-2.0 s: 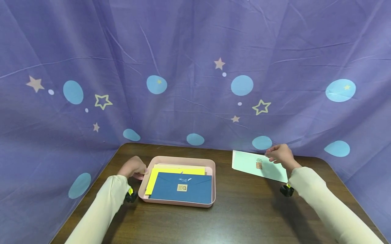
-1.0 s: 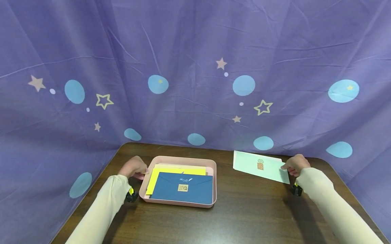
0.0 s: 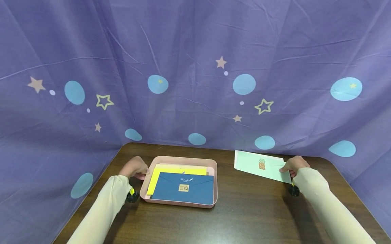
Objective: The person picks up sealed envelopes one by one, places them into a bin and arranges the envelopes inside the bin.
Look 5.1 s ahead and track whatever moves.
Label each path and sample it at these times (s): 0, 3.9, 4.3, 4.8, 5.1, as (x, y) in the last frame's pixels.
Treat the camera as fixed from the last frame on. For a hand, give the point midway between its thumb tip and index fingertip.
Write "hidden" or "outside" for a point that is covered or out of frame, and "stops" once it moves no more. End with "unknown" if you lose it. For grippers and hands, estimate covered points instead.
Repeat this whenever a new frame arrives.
mint green envelope: (262, 165) (253, 165) (247, 160) (235, 161) (227, 166)
right hand: (281, 170) (276, 166) (269, 163) (258, 164) (251, 167)

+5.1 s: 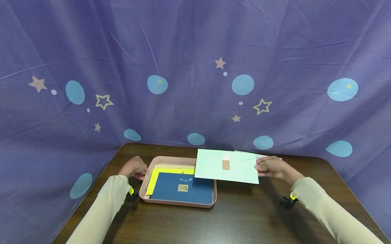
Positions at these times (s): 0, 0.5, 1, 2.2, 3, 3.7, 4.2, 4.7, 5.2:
mint green envelope: (226, 165) (217, 171) (210, 173) (189, 173) (184, 174) (182, 175) (179, 175) stops
right hand: (249, 166) (239, 168) (231, 168) (209, 169) (204, 171) (203, 170) stops

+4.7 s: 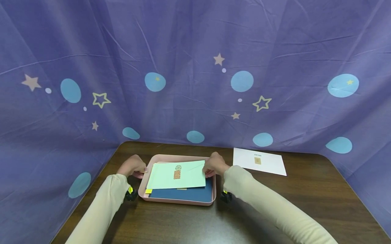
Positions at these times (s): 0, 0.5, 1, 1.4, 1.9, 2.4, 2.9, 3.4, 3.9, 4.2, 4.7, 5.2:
right hand: (199, 170) (200, 171) (200, 171) (201, 171) (201, 170) (215, 162) (249, 156) (269, 156) (275, 161) (276, 164) stops

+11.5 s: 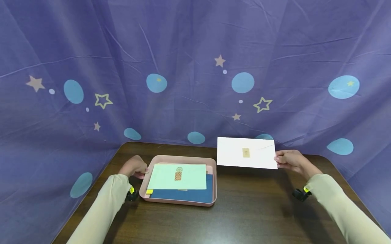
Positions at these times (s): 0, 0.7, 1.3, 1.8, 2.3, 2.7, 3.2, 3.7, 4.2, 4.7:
white envelope: (246, 152) (236, 156) (228, 160) (220, 166) (215, 171) (211, 172) (206, 172) (201, 172) (195, 174) (189, 175)
right hand: (268, 158) (260, 159) (252, 162) (244, 166) (238, 169) (234, 169) (228, 170) (222, 170) (216, 171) (210, 172)

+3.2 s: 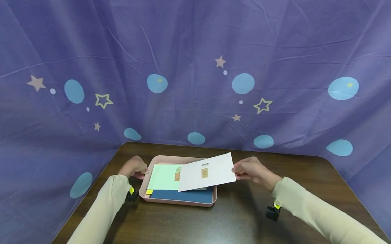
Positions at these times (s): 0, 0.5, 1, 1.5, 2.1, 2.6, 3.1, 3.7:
white envelope: (206, 173) (201, 173) (195, 174) (189, 175) (184, 176) (181, 178) stops
right hand: (228, 170) (222, 170) (216, 172) (210, 173) (206, 175) (203, 175) stops

